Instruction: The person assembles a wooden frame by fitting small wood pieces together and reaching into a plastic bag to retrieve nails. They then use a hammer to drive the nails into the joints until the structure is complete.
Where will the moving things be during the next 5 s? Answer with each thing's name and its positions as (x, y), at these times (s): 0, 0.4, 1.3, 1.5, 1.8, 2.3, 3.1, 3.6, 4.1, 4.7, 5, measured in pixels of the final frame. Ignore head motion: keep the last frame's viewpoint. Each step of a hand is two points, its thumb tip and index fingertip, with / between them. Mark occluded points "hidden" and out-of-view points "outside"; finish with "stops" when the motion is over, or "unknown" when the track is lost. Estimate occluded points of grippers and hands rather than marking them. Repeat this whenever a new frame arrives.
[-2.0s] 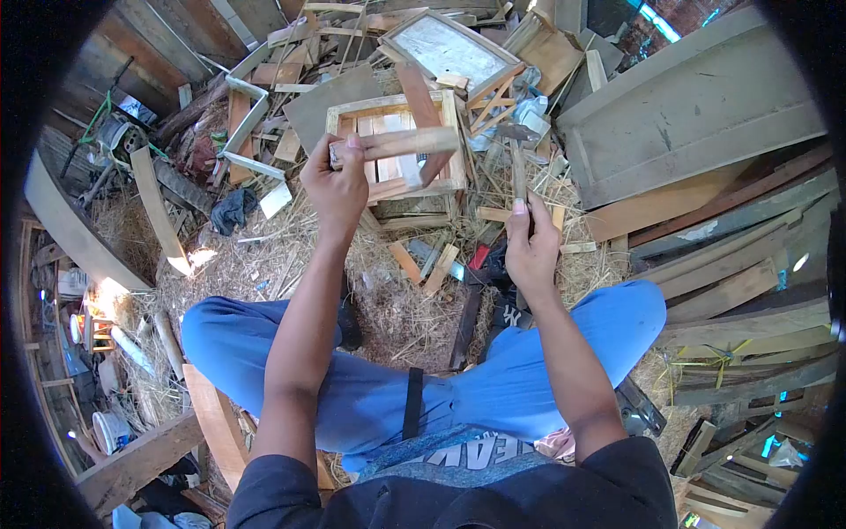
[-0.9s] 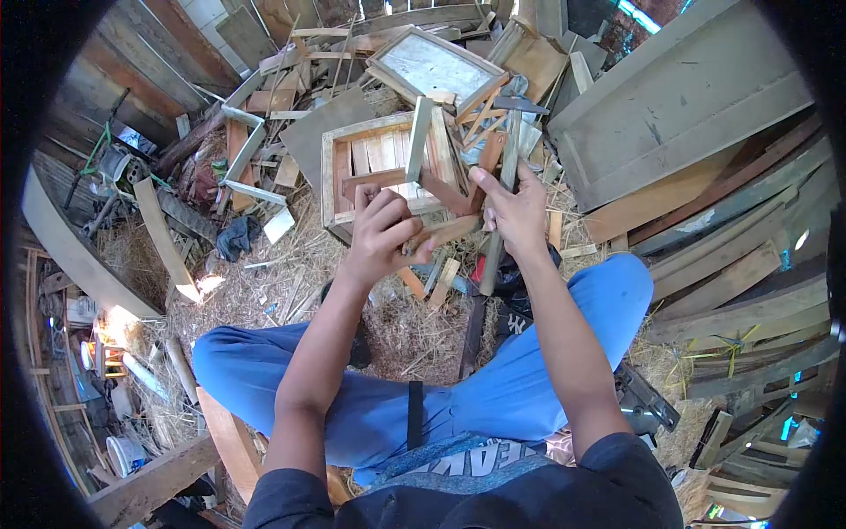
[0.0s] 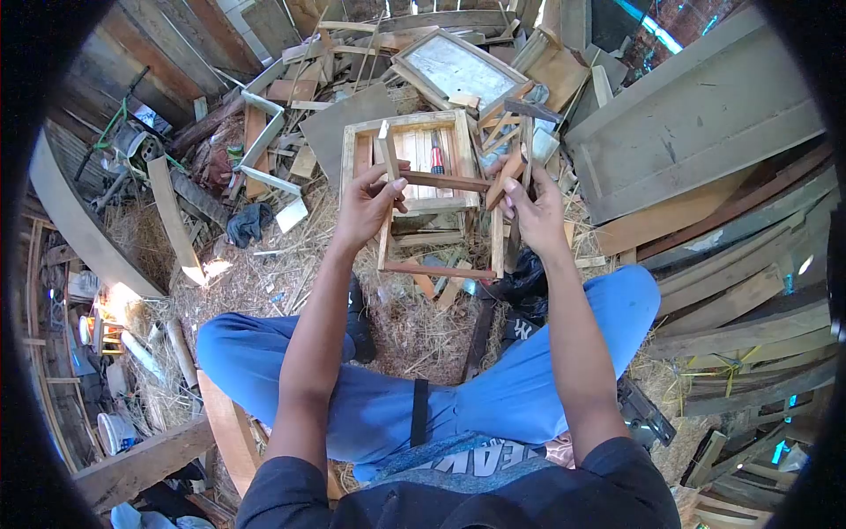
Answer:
small wooden frame with legs: (444, 212) (449, 213) (448, 202) (445, 203) (441, 203) (410, 181) (408, 179) (405, 178) stops
wooden-handled hammer: (525, 172) (529, 174) (539, 188) (537, 194) (540, 195) (545, 196) (486, 188) (473, 178) (465, 185) stops
black plastic bag: (521, 279) (521, 279) (521, 279) (521, 279) (521, 279) (521, 279) (521, 279) (521, 279) (521, 279) (546, 276) (536, 270)
left hand: (403, 179)/(409, 164) (410, 184)/(415, 170) (416, 183)/(404, 149) (415, 181)/(403, 148) (409, 178)/(398, 149) (368, 178)/(355, 179) (376, 193)/(357, 191) (369, 199)/(352, 191) (356, 228)/(362, 240) (521, 283)/(515, 256) (496, 275)/(500, 269)
right hand: (504, 174)/(501, 157) (511, 169)/(505, 157) (522, 168)/(523, 155) (521, 171)/(524, 163) (522, 169)/(525, 166) (531, 165)/(530, 163) (473, 176)/(484, 152) (463, 166)/(465, 149) (495, 174)/(498, 164) (559, 278)/(578, 274) (550, 262)/(548, 263)

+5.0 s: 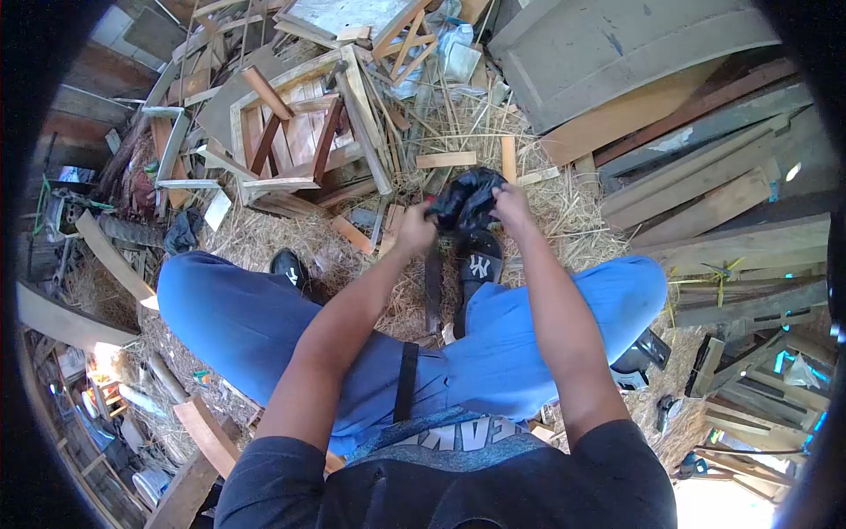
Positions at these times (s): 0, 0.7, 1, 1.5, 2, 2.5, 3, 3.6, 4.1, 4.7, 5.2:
black plastic bag: (468, 202) (453, 199) (471, 208) (464, 213) (448, 210) (441, 210) (442, 214) (443, 221) stops
small metal nail: hidden hidden hidden hidden hidden hidden hidden (444, 204) (435, 201) (421, 199) (419, 137)
left hand: (432, 213)/(435, 205) (410, 178)/(389, 172) (451, 216)/(456, 209) (463, 222)/(473, 207) (415, 219)/(426, 188) (417, 232)/(414, 192) (420, 235)/(418, 208) (439, 215)/(433, 204) (432, 205)/(430, 197) (417, 202)/(416, 195) (337, 210)/(340, 210)
right hand: (491, 185)/(489, 187) (498, 157)/(496, 150) (463, 194)/(451, 193) (471, 183)/(472, 189) (458, 200)/(452, 184) (447, 213)/(448, 199) (445, 198)/(450, 199) (445, 189)/(446, 197) (437, 181)/(435, 191) (426, 180)/(421, 181) (416, 122)/(418, 118)

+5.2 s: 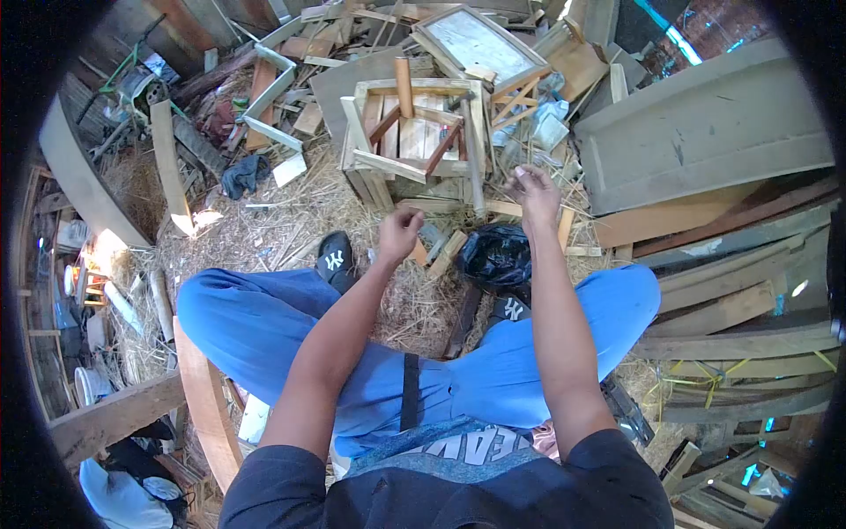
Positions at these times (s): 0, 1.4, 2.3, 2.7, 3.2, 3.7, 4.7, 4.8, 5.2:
small wooden frame with legs: (411, 134) (388, 111) (423, 123) stops
small metal nail: (516, 179) (501, 176) (461, 172) (424, 161) (408, 157) (403, 165) hidden hidden hidden
left hand: (422, 211)/(422, 213) (344, 106)/(354, 111) (369, 90)/(382, 96) (368, 86)/(378, 98) (370, 86)/(383, 96) stops
right hand: (519, 166)/(520, 163) (502, 166)/(499, 164) (462, 167)/(460, 163) (427, 156)/(426, 150) (411, 156)/(409, 151) (411, 160)/(409, 156) (418, 161)/(404, 146) (424, 161)/(410, 146) (470, 157)/(485, 140)

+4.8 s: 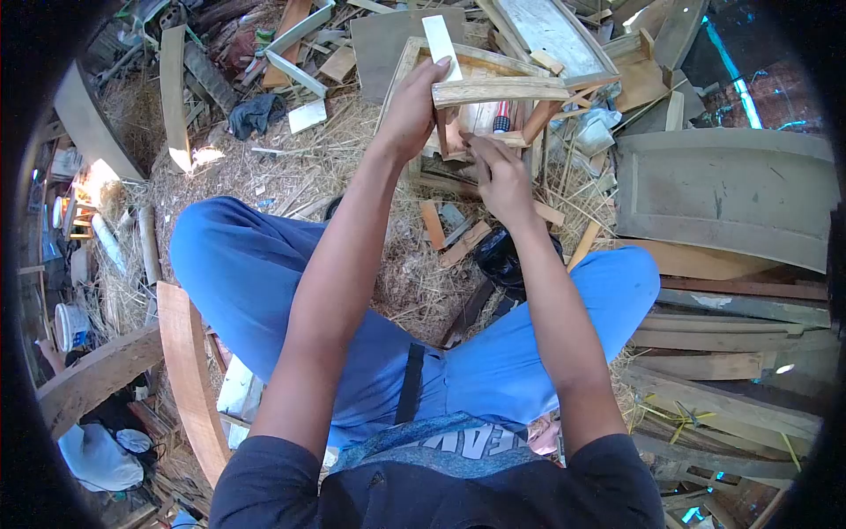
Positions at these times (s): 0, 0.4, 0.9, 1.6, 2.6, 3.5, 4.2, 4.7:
wooden-handled hammer: hidden (540, 144) (570, 137) (517, 216) (490, 190) (499, 182) (483, 192) (491, 191)
left hand: (445, 58)/(460, 62) (443, 54)/(458, 62) (429, 52)/(442, 56) (449, 54)/(461, 53) (453, 58)/(461, 51) (447, 54)/(455, 52) (450, 57)/(467, 58) (452, 53)/(463, 65)
right hand: (480, 152)/(469, 131) (530, 159)/(549, 144) (550, 163)/(559, 158) (515, 272)/(507, 260) (493, 256)/(496, 214) (505, 242)/(508, 202) (492, 236)/(491, 202) (499, 246)/(501, 209)

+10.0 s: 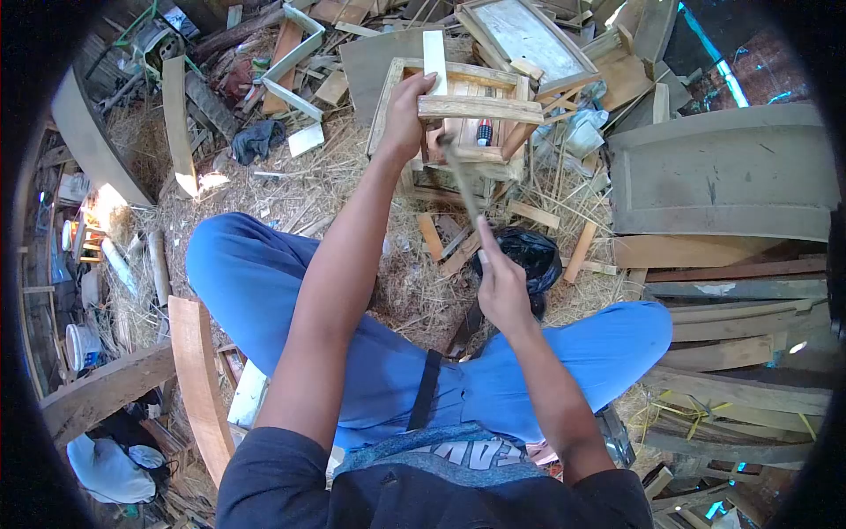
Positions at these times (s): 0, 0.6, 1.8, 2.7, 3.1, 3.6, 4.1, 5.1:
wooden-handled hammer: (468, 194) (467, 197) (467, 206) (461, 201) (464, 194) (481, 188) (491, 188) (481, 191)
left hand: (431, 71)/(451, 74) (426, 71)/(444, 75) (432, 57)/(427, 39) (442, 61)/(427, 36) (440, 62)/(426, 36) (441, 64)/(426, 37) (436, 64)/(423, 38) (429, 66)/(420, 41)
right hand: (484, 254)/(484, 213) (488, 252)/(488, 215) (482, 256)/(481, 219) (480, 254)/(478, 213) (484, 254)/(480, 216) (491, 240)/(495, 204) (495, 214)/(491, 189) (485, 232)/(488, 201)

